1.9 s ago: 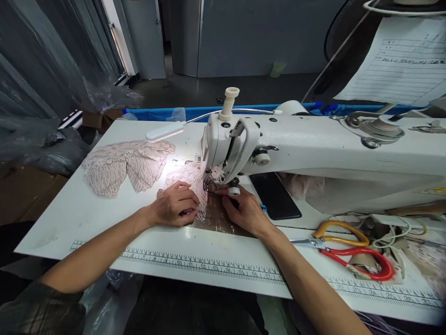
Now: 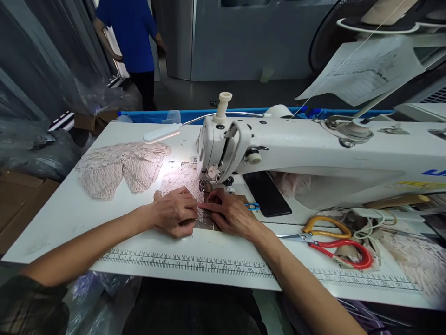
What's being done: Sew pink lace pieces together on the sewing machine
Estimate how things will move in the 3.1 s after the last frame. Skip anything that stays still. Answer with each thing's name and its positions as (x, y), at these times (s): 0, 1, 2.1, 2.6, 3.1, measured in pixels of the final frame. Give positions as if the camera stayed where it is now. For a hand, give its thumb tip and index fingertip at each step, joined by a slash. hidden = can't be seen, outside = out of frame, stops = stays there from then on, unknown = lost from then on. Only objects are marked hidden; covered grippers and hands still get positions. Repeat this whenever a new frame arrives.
pink lace piece: (183, 184) (184, 181) (182, 174) stops
left hand: (193, 222)/(195, 222) (193, 215)/(199, 209) (195, 204)/(197, 197) (197, 203)/(200, 191) (197, 201)/(199, 191)
right hand: (211, 211)/(198, 205) (211, 203)/(200, 194) (212, 203)/(200, 192) (219, 196)/(211, 194) (224, 186)/(222, 197)

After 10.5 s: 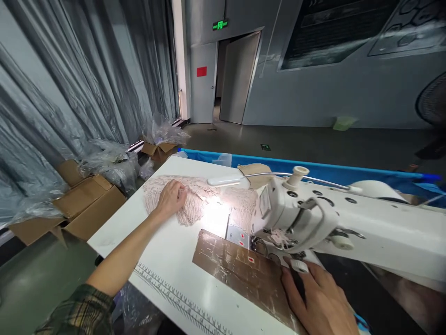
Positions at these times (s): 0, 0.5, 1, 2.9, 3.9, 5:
pink lace piece: (180, 196) (179, 197) (177, 198) (258, 313) (227, 280) (228, 283)
left hand: (187, 191)/(185, 190) (196, 198)/(196, 201) (169, 190)/(170, 189) (232, 303)/(246, 277) (228, 270)/(233, 244) (213, 294)/(216, 296)

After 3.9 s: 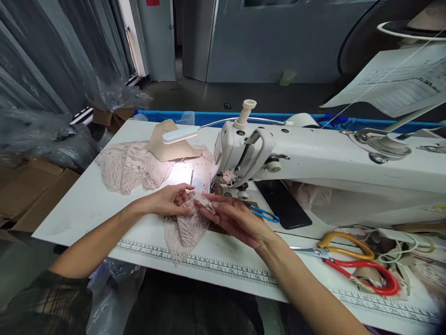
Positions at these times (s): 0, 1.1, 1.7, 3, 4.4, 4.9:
left hand: (193, 214)/(197, 193) (181, 235)/(184, 235) (192, 239)/(197, 238) (194, 244)/(200, 241) (195, 237)/(199, 240) (193, 239)/(199, 239)
right hand: (214, 202)/(205, 197) (217, 219)/(204, 208) (218, 211)/(206, 200) (226, 217)/(211, 210) (219, 210)/(206, 197) (229, 203)/(219, 196)

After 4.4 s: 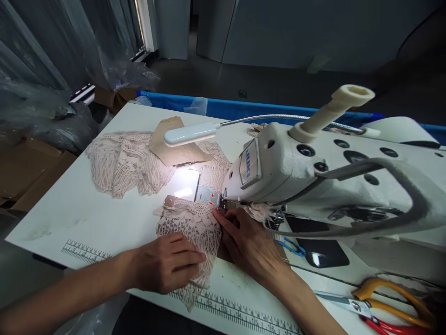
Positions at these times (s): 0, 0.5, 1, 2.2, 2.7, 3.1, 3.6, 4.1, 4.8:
left hand: (194, 269)/(199, 272) (191, 271)/(199, 273) (196, 305)/(203, 285) (216, 220)/(217, 204) (211, 217)/(215, 205) (214, 217)/(218, 206) (212, 217)/(220, 205) (211, 216)/(219, 205) (215, 223)/(217, 215)
right hand: (226, 229)/(212, 210) (242, 225)/(228, 211) (232, 253)/(212, 241) (230, 238)/(214, 225) stops

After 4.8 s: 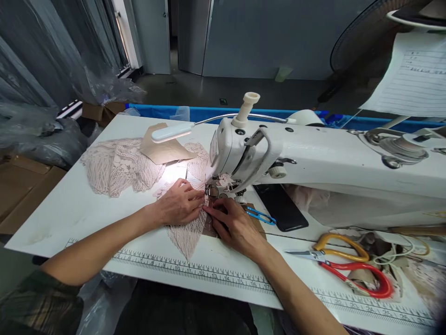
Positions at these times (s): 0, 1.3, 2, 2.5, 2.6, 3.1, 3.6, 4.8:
pink lace piece: (187, 218) (190, 200) (189, 196) (191, 196) (191, 195) (191, 195) (190, 195) (189, 190)
left hand: (203, 206)/(205, 201) (203, 191)/(202, 186) (195, 217)/(192, 221) (197, 209)/(204, 208) (193, 203)/(204, 199) (190, 210)/(203, 213) (198, 223)/(204, 221) (199, 223)/(198, 226)
right hand: (214, 218)/(203, 208) (222, 210)/(212, 197) (223, 210)/(212, 203) (212, 215)/(208, 214) (213, 216)/(205, 213) (210, 229)/(208, 234) (226, 209)/(215, 211) (217, 213)/(203, 209)

